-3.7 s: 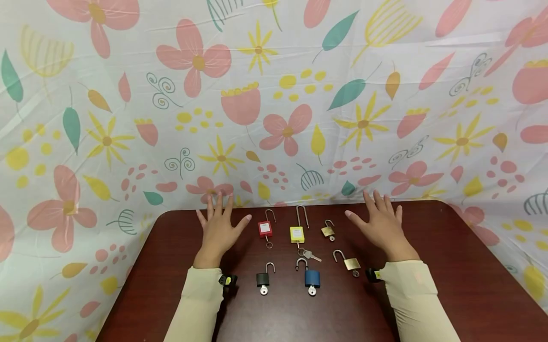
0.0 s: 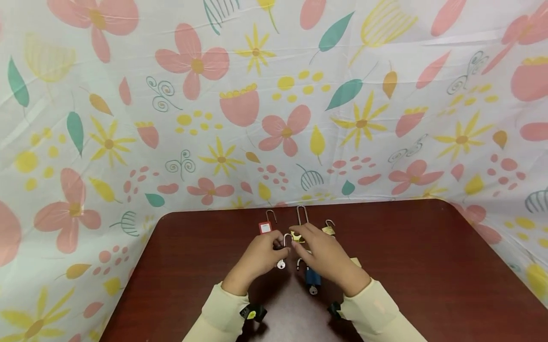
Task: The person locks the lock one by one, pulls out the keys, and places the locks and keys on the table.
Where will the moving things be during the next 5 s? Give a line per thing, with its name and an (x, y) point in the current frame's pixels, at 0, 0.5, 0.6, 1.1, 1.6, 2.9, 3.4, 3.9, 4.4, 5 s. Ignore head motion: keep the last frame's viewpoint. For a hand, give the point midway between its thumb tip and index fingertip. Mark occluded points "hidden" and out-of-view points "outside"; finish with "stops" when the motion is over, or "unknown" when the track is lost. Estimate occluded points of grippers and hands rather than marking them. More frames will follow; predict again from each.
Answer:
black padlock: (283, 248) (289, 247) (291, 246) (294, 241) (296, 241) (293, 241) (291, 234) (282, 225) stops
silver key of the black padlock: (281, 264) hidden hidden hidden (296, 252) (292, 253) (291, 246) (287, 234) stops
left hand: (296, 250) (302, 251) (303, 251) (305, 247) (306, 241) (303, 239) (299, 232) (289, 224) stops
right hand: (301, 236) (303, 234) (304, 233) (305, 227) (304, 226) (302, 227) (301, 222) (298, 232) stops

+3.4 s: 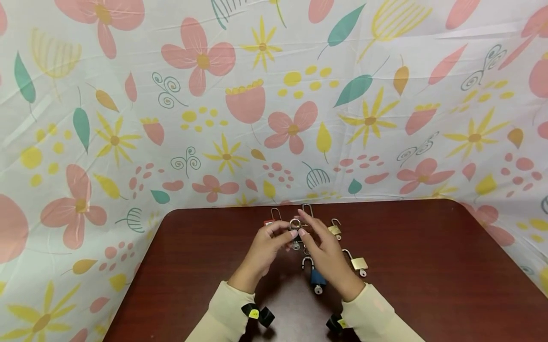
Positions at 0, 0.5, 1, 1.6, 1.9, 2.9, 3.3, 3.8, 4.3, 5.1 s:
black padlock: (296, 233) (288, 224) (288, 227) (289, 228) (288, 227) (275, 218) (251, 215) (233, 221) (225, 233) (222, 246)
silver key of the black padlock: (296, 245) (293, 233) (295, 235) (296, 235) (297, 234) (299, 229) (324, 220) (362, 222) (377, 229) (384, 244)
left hand: (305, 231) (295, 223) (296, 225) (296, 226) (295, 225) (282, 217) (259, 214) (241, 218) (232, 230) (230, 243)
right hand: (307, 221) (304, 231) (304, 234) (305, 234) (305, 233) (308, 228) (335, 227) (372, 224) (389, 230) (397, 245)

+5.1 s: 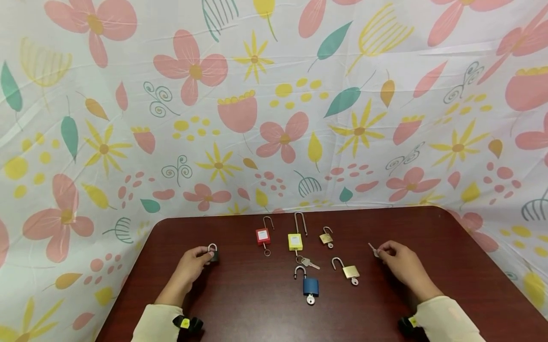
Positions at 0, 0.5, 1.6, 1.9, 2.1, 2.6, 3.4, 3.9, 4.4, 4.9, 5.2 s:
large brass padlock: (350, 272) (350, 272) (350, 272) (350, 272) (350, 272) (349, 270) (350, 270) (351, 268) (347, 260) (338, 254) (330, 253)
silver key of the large brass padlock: (355, 281) (355, 281) (355, 281) (355, 281) (355, 281) (354, 282) (352, 283) (354, 280) (350, 272) (340, 266) (332, 266)
left hand: (222, 252) (223, 253) (221, 255) (220, 255) (220, 255) (219, 255) (219, 255) (215, 252) (220, 249) (245, 241) (266, 240)
right hand: (387, 252) (386, 253) (379, 252) (365, 259) (358, 262) (352, 269) (352, 270) (354, 266) (352, 257) (342, 249) (334, 249)

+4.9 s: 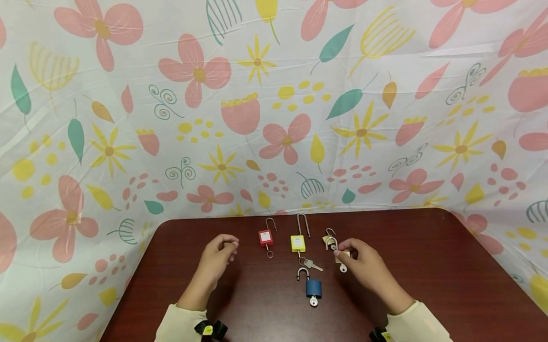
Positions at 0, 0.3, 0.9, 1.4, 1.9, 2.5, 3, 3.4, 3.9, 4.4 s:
large brass padlock: (341, 256) (333, 254) (315, 257) (306, 260) (303, 260) (301, 256) (301, 255) (297, 256) stops
silver key of the large brass padlock: (343, 268) (335, 268) (317, 271) (308, 273) (306, 273) hidden hidden hidden (296, 268) (297, 269)
left hand: (247, 242) (268, 241) (299, 241) (301, 243) (302, 245) (300, 242) stops
right hand: (345, 251) (337, 250) (318, 255) (309, 257) (307, 256) (304, 255) (303, 254) stops

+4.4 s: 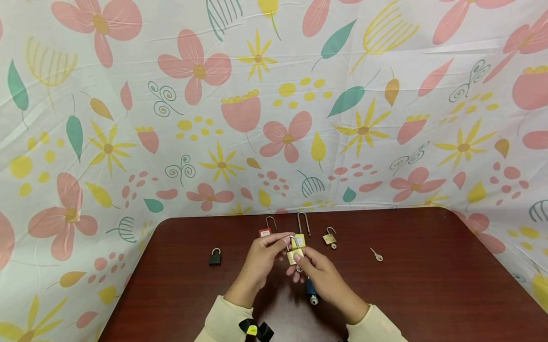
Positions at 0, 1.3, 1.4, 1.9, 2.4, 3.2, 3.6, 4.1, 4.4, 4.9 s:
large brass padlock: (295, 256) (298, 254) (298, 254) (299, 253) (299, 248) (295, 244) stops
silver key of the large brass padlock: (298, 268) (302, 266) (302, 267) (303, 265) (303, 260) (302, 252) stops
right hand: (300, 256) (303, 255) (303, 255) (305, 255) (309, 245) stops

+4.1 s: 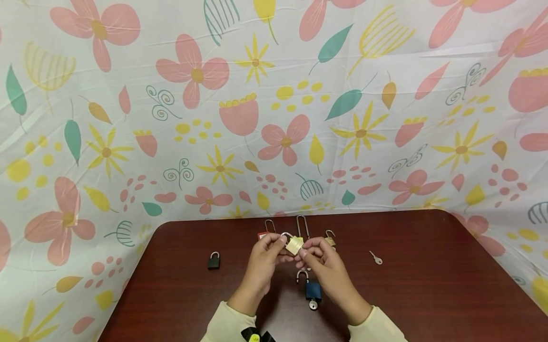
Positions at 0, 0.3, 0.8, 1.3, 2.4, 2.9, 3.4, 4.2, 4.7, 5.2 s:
large brass padlock: (294, 245) (294, 246) (294, 246) (291, 245) (272, 235) (253, 229) (230, 226) (202, 234) (197, 247) (199, 258)
silver key of the large brass padlock: (301, 253) (301, 253) (302, 252) (301, 250) (308, 240) (331, 228) (360, 217) (386, 227) (388, 237) (392, 248)
left hand: (296, 240) (296, 240) (296, 241) (293, 241) (273, 229) (257, 222) (235, 215) (208, 230) (204, 242) (208, 253)
right hand: (310, 250) (310, 251) (311, 249) (310, 248) (320, 240) (342, 229) (371, 218) (396, 228) (397, 235) (403, 245)

